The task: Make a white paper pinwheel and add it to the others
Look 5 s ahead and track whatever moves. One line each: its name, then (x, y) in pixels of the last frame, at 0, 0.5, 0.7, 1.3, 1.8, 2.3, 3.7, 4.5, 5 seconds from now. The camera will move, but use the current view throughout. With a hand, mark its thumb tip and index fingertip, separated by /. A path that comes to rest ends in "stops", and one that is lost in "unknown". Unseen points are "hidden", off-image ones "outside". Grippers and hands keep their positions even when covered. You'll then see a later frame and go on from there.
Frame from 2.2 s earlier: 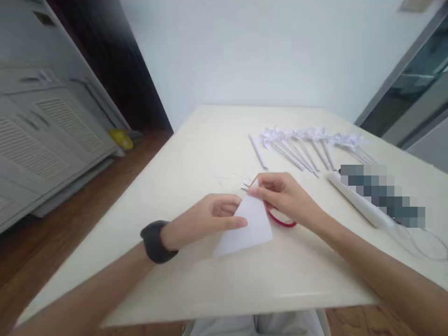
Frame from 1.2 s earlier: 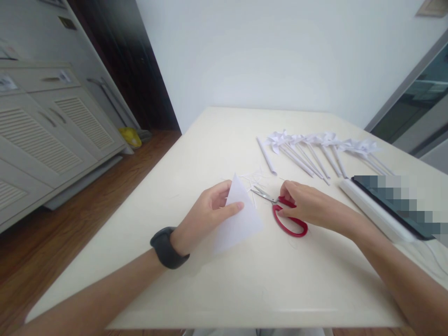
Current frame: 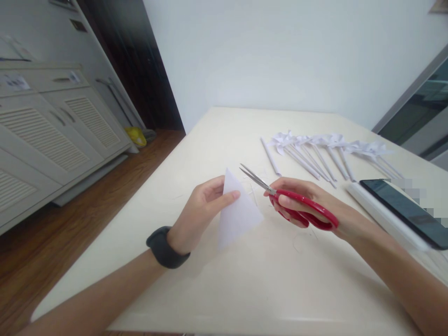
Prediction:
folded white paper triangle: (237, 212) (239, 215) (239, 216) (239, 217) (239, 218) (237, 220) (238, 222) (242, 229) (243, 229)
red-handled scissors: (286, 198) (276, 213) (275, 213) (274, 212) (273, 212) (272, 214) (274, 212) (272, 216) (272, 215)
left hand: (241, 190)/(247, 181) (242, 192)/(249, 181) (242, 192)/(250, 183) (243, 194)/(252, 188) (242, 193)/(252, 188) (243, 194)/(252, 189) (240, 190)/(249, 190) (245, 195)/(253, 197) (245, 194)/(255, 197)
right hand: (281, 202)/(276, 203) (271, 217)/(266, 217) (269, 218)/(265, 218) (265, 215)/(265, 219) (263, 215)/(264, 223) (261, 218)/(268, 227) (264, 216)/(268, 223) (260, 217)/(269, 225) (257, 217)/(269, 227)

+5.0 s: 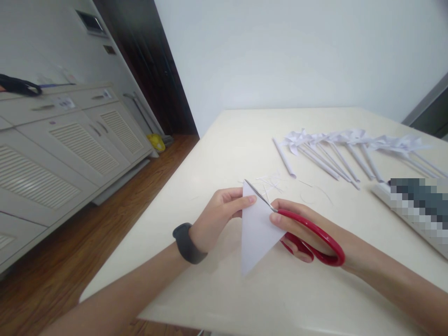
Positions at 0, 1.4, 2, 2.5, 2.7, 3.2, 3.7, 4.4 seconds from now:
folded white paper triangle: (258, 230) (263, 237) (265, 239) (262, 243) (263, 246) (264, 252) (271, 259) (280, 230)
red-handled scissors: (287, 217) (285, 214) (285, 215) (286, 217) (287, 214) (289, 202) (289, 203) (300, 187)
left hand: (259, 195)/(269, 198) (255, 192)/(262, 208) (255, 193)/(265, 206) (256, 194)/(262, 211) (258, 197)/(261, 215) (268, 208)/(258, 228) (273, 216)/(264, 235) (277, 226)/(274, 235)
right hand: (272, 218)/(284, 229) (275, 217)/(285, 233) (272, 219)/(283, 237) (274, 220)/(282, 241) (275, 213)/(292, 234) (283, 217)/(289, 215) (281, 220)/(281, 208) (292, 197)/(291, 187)

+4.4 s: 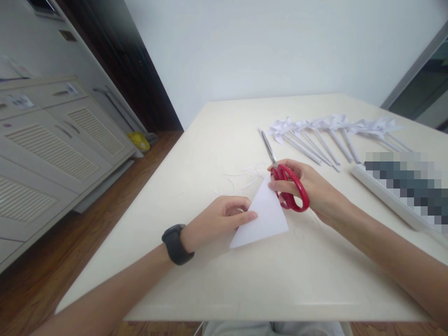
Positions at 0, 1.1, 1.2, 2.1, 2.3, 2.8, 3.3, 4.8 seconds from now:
folded white paper triangle: (262, 217) (248, 187) (249, 194) (250, 247) (243, 254) (252, 253) (251, 260) (232, 194)
red-handled scissors: (281, 174) (282, 172) (284, 173) (267, 198) (264, 203) (266, 195) (269, 192) (283, 173)
left hand: (259, 214)/(257, 223) (241, 188)/(251, 186) (232, 184)/(237, 194) (251, 202)/(242, 218) (251, 204)/(242, 221) (255, 211)/(246, 224) (259, 214)/(243, 230) (246, 195)/(248, 191)
right hand: (273, 185)/(272, 175) (274, 186)/(275, 172) (275, 187)/(274, 174) (261, 216)/(259, 199) (255, 222)/(255, 204) (262, 212)/(257, 192) (264, 210)/(260, 193) (273, 186)/(274, 175)

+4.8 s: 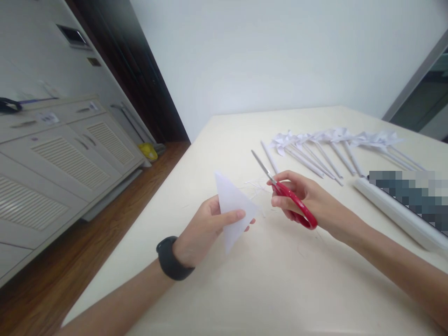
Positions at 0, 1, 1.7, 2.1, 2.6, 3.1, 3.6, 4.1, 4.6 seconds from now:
folded white paper triangle: (234, 211) (229, 218) (230, 229) (231, 231) (231, 232) (233, 231) (237, 238) (238, 239) (241, 245)
red-handled scissors: (282, 190) (273, 235) (272, 239) (277, 243) stops
left hand: (247, 212)/(249, 207) (245, 209)/(247, 207) (243, 221)/(249, 215) (245, 220)/(251, 216) (246, 217)/(253, 216) (242, 211)/(248, 217) (246, 217)/(250, 227) (247, 219)/(252, 226) (251, 223)/(257, 228)
right hand: (273, 203)/(274, 192) (268, 239)/(266, 240) (257, 249)/(265, 248) (264, 249)/(267, 253) (264, 254)/(265, 251) (263, 249)/(269, 252) (259, 242)/(268, 247) (259, 240)/(269, 250) (260, 239)/(266, 242)

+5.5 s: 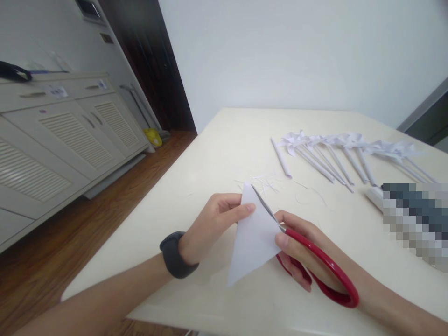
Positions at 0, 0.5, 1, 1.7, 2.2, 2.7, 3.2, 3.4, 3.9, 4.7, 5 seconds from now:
folded white paper triangle: (253, 240) (255, 246) (255, 247) (255, 248) (258, 256) (258, 257) (262, 262) (262, 263) (261, 261) (261, 268) (262, 270)
left hand: (257, 203)/(267, 212) (261, 211)/(266, 225) (260, 211)/(264, 225) (257, 204)/(254, 225) (259, 208)/(252, 231) (259, 208)/(252, 230) (264, 215)/(257, 236) (264, 212)/(255, 235) (262, 211)/(253, 236) (262, 212)/(258, 236) (264, 215)/(253, 238)
right hand: (273, 240)/(281, 246) (276, 237)/(283, 251) (272, 241)/(278, 250) (274, 241)/(277, 249) (276, 240)/(279, 255) (276, 241)/(275, 255) (273, 239)/(277, 247) (269, 242)/(276, 246) (270, 248)/(275, 249) (271, 248)/(275, 254) (274, 234)/(274, 247)

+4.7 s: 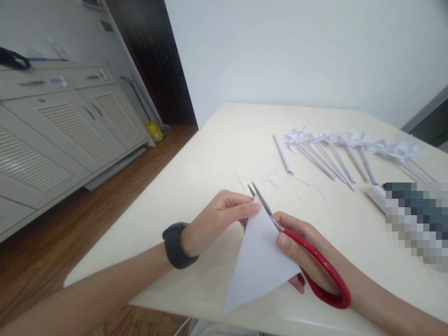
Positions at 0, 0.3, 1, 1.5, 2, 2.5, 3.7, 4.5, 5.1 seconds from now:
folded white paper triangle: (260, 259) (262, 261) (259, 234) (264, 208) (268, 199) (273, 252) (265, 238) (258, 260) (259, 265)
red-handled scissors: (289, 235) (291, 230) (292, 208) (299, 201) (296, 198) (291, 208) (293, 206) (285, 221) (283, 223)
left hand: (263, 206)/(258, 229) (265, 208)/(253, 230) (272, 223)/(279, 223) (273, 227)/(273, 231) (264, 216)/(267, 215) (260, 213)/(280, 211) (271, 223)/(274, 223) (271, 221)/(261, 244) (268, 215)/(263, 236)
right hand: (271, 241)/(274, 247) (274, 228)/(274, 240) (279, 225)/(281, 205) (286, 220)/(288, 199) (292, 204)/(288, 199) (284, 224)/(282, 211) (284, 224)/(283, 203) (272, 242)/(277, 211) (272, 246)/(276, 217)

